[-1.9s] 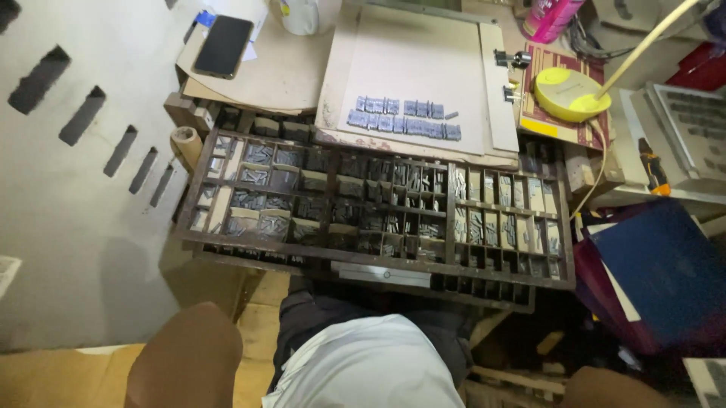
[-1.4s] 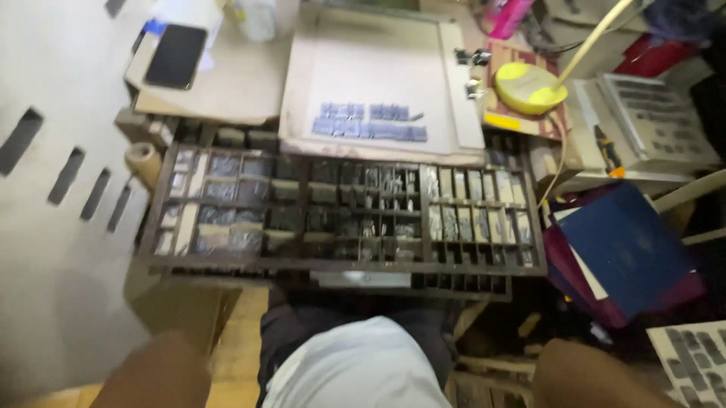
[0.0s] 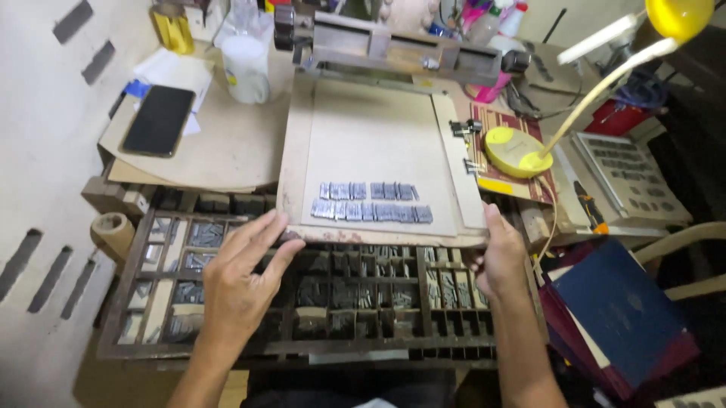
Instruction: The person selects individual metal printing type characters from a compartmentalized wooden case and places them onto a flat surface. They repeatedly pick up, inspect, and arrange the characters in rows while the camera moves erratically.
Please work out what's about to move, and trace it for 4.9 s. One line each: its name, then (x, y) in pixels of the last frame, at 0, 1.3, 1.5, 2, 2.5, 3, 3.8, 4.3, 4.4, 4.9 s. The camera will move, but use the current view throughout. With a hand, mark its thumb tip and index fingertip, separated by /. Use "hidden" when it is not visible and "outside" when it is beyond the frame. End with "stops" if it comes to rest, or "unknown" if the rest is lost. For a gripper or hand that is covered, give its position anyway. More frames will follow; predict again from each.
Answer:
left hand: (301, 249)/(286, 218) (298, 237)/(286, 202) (301, 238)/(287, 204) unknown
right hand: (493, 205)/(469, 207) (529, 62)/(530, 41) (550, 50)/(537, 48) (555, 42)/(533, 43) (551, 58)/(530, 61) (582, 37)/(551, 46) (553, 53)/(531, 60) (540, 56)/(531, 37) (527, 64)/(524, 42) (529, 56)/(530, 42)

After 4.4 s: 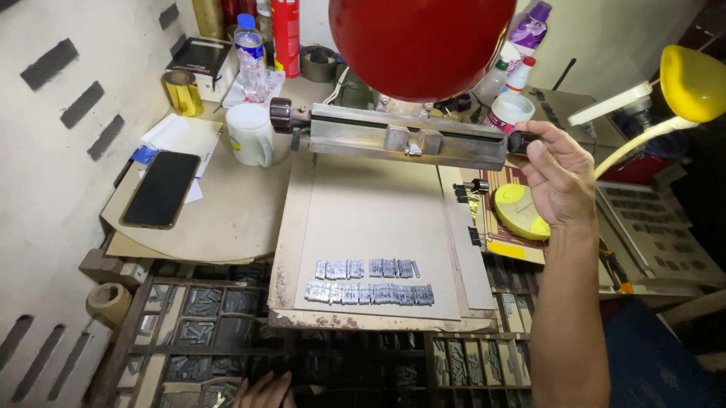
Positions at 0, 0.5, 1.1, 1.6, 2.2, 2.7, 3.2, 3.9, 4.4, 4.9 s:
sliding press bed with cardboard sheet: (379, 238) (379, 238) (379, 238) (380, 238) (384, 187) (376, 186) stops
small bunch of metal type: (425, 295) (425, 295) (425, 295) (425, 295) (425, 295) (425, 295) (394, 278) (415, 279) outside outside
left hand: (288, 388)/(291, 375) (277, 360)/(258, 341) (377, 308)/(345, 278) (302, 271)/(282, 246) (291, 259)/(268, 235) (265, 396)/(260, 378) (262, 394)/(261, 377) (278, 393)/(272, 371) outside/(376, 395) outside
right hand: (535, 146)/(531, 124) (538, 139)/(538, 120) (492, 188)/(482, 190) (484, 303)/(469, 283) (499, 251)/(488, 249) (425, 248)/(425, 229) (412, 243)/(412, 230) (430, 244)/(431, 223) (378, 407)/(388, 402) outside

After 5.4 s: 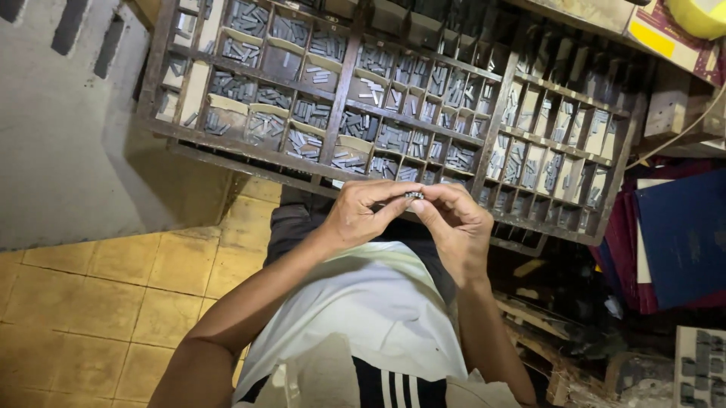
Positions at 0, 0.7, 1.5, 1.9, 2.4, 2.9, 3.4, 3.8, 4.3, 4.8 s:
small bunch of metal type: (414, 195) (351, 190) (346, 166) (393, 116) (397, 129) (261, 100) (169, 107) (175, 109) (238, 129) (343, 90)
left hand: (410, 197)/(421, 185) (376, 200)/(381, 188) (355, 188)/(360, 175) (392, 146)/(404, 135) (396, 156)/(406, 140) (304, 141)/(304, 124) (222, 145)/(219, 128) (209, 141)/(205, 127) (247, 149)/(250, 138) (337, 125)/(344, 112)
right hand: (416, 203)/(423, 191) (398, 181)/(400, 176) (426, 122)/(426, 122) (418, 150)/(416, 140) (404, 158)/(405, 150) (307, 132)/(298, 119) (206, 118)/(197, 115) (199, 110)/(195, 109) (293, 107)/(289, 99) (473, 118)/(469, 110)

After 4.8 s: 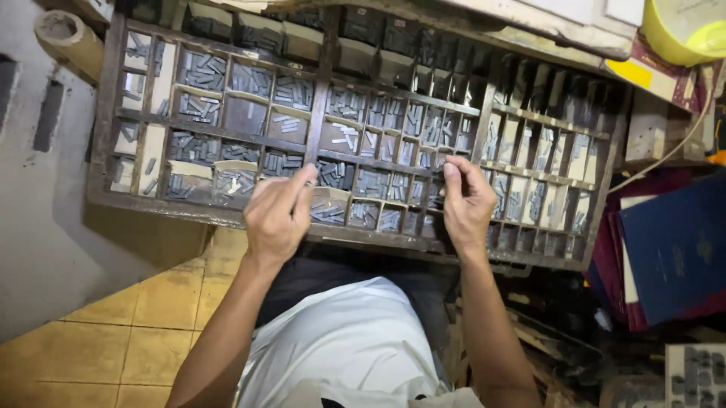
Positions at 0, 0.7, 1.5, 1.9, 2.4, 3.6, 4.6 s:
small bunch of metal type: (309, 178) (374, 196) (354, 216) (228, 178) hidden hidden hidden
left hand: (309, 187)/(315, 174) (368, 204)/(377, 188) (350, 231)/(352, 208) (232, 192)/(225, 176) (160, 176)/(136, 163) (161, 26)/(162, 27) (285, 5)/outside
right hand: (451, 166)/(447, 157) (420, 167)/(421, 153) (368, 214)/(365, 206) (239, 124)/(244, 131) (183, 12)/(190, 17) (480, 126)/(479, 122) outside

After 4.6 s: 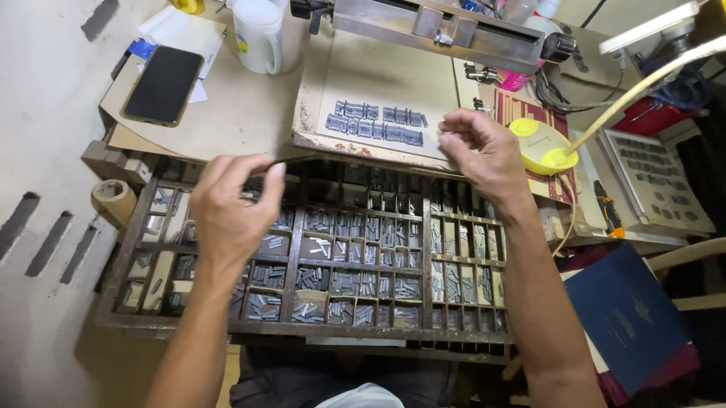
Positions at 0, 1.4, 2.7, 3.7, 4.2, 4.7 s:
left hand: (278, 169)/(276, 164) (402, 132)/(398, 115) (350, 137)/(347, 114) unknown
right hand: (442, 140)/(445, 117) (464, 140)/(462, 119) (370, 134)/(374, 123) (405, 242)/(398, 240) (357, 255)/(361, 264) (363, 246)/(364, 253)

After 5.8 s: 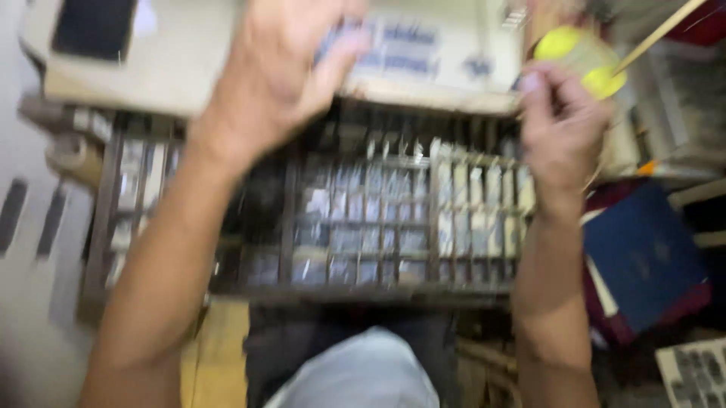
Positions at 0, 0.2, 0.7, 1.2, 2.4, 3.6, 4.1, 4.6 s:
left hand: (369, 42)/(360, 31) (417, 63)/(412, 49) (444, 61)/(479, 58) (276, 213)/(279, 203) (341, 118)/(309, 45) (311, 88)/(284, 49) (287, 91)/(270, 63) (291, 89)/(271, 64)
right hand: (532, 81)/(527, 73) (513, 64)/(509, 51) (515, 60)/(503, 55) (461, 62)/(464, 55) (443, 86)/(424, 49) (475, 13)/outside (465, 28)/(456, 15) (445, 80)/(441, 62)

